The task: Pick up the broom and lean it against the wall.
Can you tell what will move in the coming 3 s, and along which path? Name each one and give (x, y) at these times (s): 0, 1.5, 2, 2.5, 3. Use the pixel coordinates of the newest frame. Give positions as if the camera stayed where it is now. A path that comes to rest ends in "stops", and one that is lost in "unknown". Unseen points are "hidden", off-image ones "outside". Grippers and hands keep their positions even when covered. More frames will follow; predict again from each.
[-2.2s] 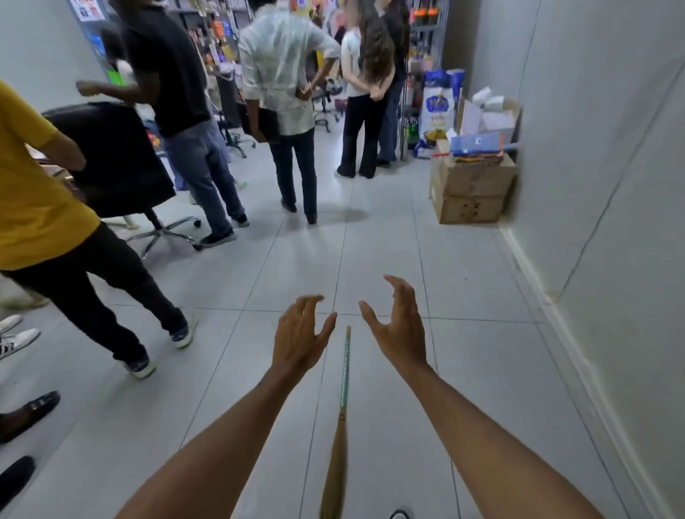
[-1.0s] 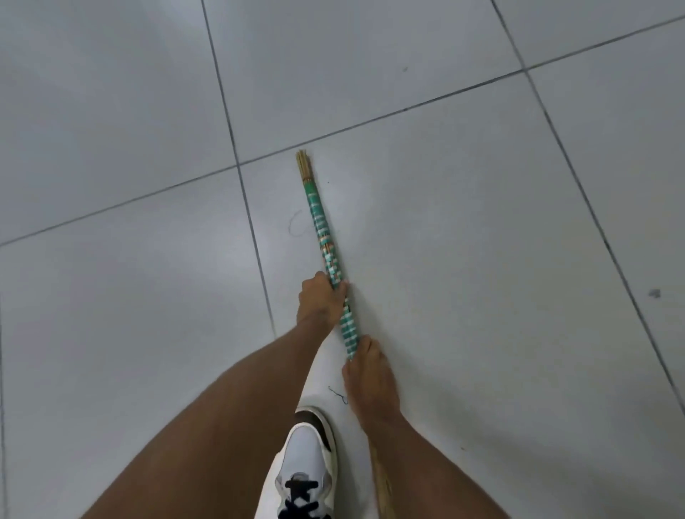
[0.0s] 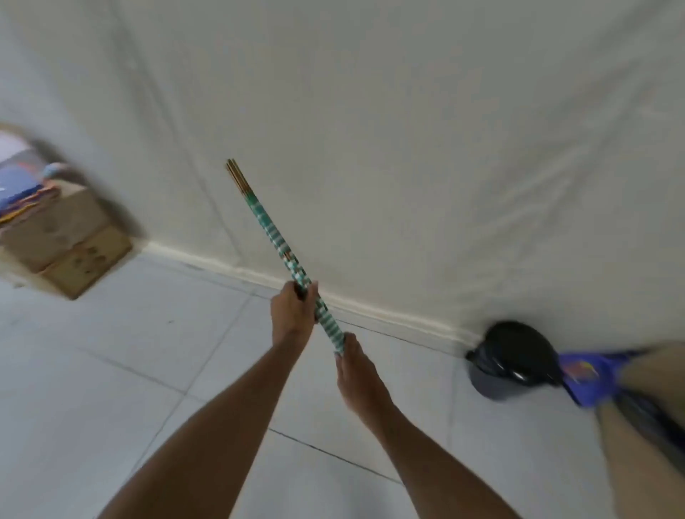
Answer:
straw broom with green and white wrapped handle: (340, 349) hidden hidden (632, 437) (603, 434)

